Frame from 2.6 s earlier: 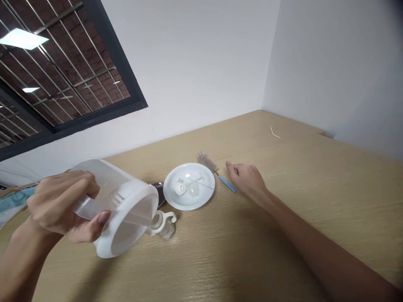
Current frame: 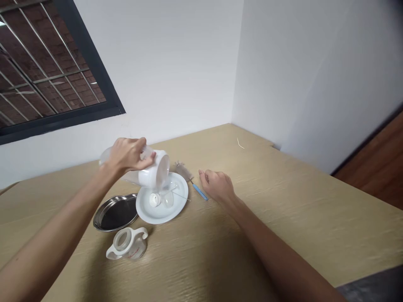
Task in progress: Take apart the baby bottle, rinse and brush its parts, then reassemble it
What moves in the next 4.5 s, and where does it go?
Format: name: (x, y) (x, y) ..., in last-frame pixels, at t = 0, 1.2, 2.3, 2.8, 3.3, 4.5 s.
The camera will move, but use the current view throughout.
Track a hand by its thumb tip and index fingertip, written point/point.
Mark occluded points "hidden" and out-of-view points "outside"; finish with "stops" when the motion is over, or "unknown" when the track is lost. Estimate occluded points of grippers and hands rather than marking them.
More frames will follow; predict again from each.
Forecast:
translucent pitcher with white lid: (140, 168) (120, 186) (128, 189) (134, 168) (148, 187) (146, 170)
left hand: (152, 154)/(140, 155) (132, 164)/(119, 167) (138, 167)/(125, 169) (147, 152)/(133, 155) (153, 168)/(140, 168) (159, 153)/(146, 155)

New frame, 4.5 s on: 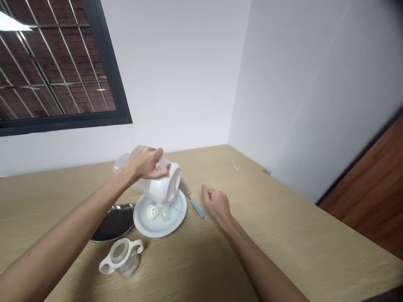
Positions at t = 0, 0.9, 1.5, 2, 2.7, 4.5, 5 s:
translucent pitcher with white lid: (153, 180) (161, 181) (130, 194) (143, 180) (149, 183) hidden (37, 211)
left hand: (167, 165)/(155, 165) (166, 163)/(156, 164) (142, 176)/(131, 175) (159, 169)/(148, 168) (168, 168)/(159, 164) unknown
right hand: (202, 186)/(205, 200) (203, 186)/(205, 201) (202, 187)/(204, 202) (202, 187)/(205, 202) (203, 187)/(208, 203) (190, 208)/(200, 213) (194, 200)/(198, 203)

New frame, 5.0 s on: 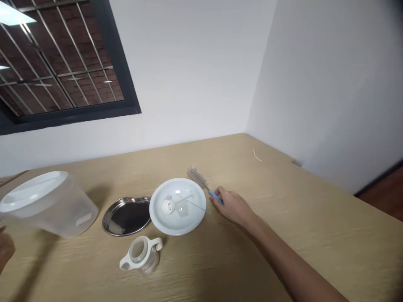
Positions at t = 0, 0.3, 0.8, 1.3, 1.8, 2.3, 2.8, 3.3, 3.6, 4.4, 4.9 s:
bottle brush with blue handle: (205, 185) (207, 185) (206, 190) (203, 191) (202, 191) (204, 188) (209, 172) (196, 175) (184, 193) (180, 199) (180, 197)
clear plastic bottle cap: (182, 208) (182, 208) (182, 208) (182, 208) (181, 209) (179, 203) (146, 190) (142, 198) (146, 202) (142, 209) (140, 210)
right hand: (213, 195)/(217, 198) (213, 192)/(219, 200) (214, 200)/(219, 205) (213, 203)/(217, 207) (212, 202)/(217, 205) (212, 200)/(218, 203) (217, 187)/(218, 188) (215, 187)/(211, 185) (208, 204)/(199, 196) (206, 207)/(197, 200) (205, 207)/(197, 203)

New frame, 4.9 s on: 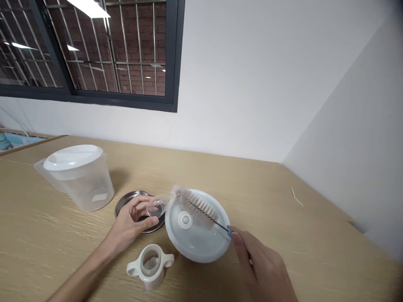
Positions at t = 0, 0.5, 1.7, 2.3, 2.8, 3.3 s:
bottle brush with blue handle: (205, 214) (211, 209) (203, 217) (211, 211) (209, 214) (210, 217)
left hand: (159, 217)/(155, 202) (161, 224)/(156, 196) (156, 219)/(145, 197) (158, 221)/(157, 201) (158, 219)/(155, 200) (159, 220)/(153, 200)

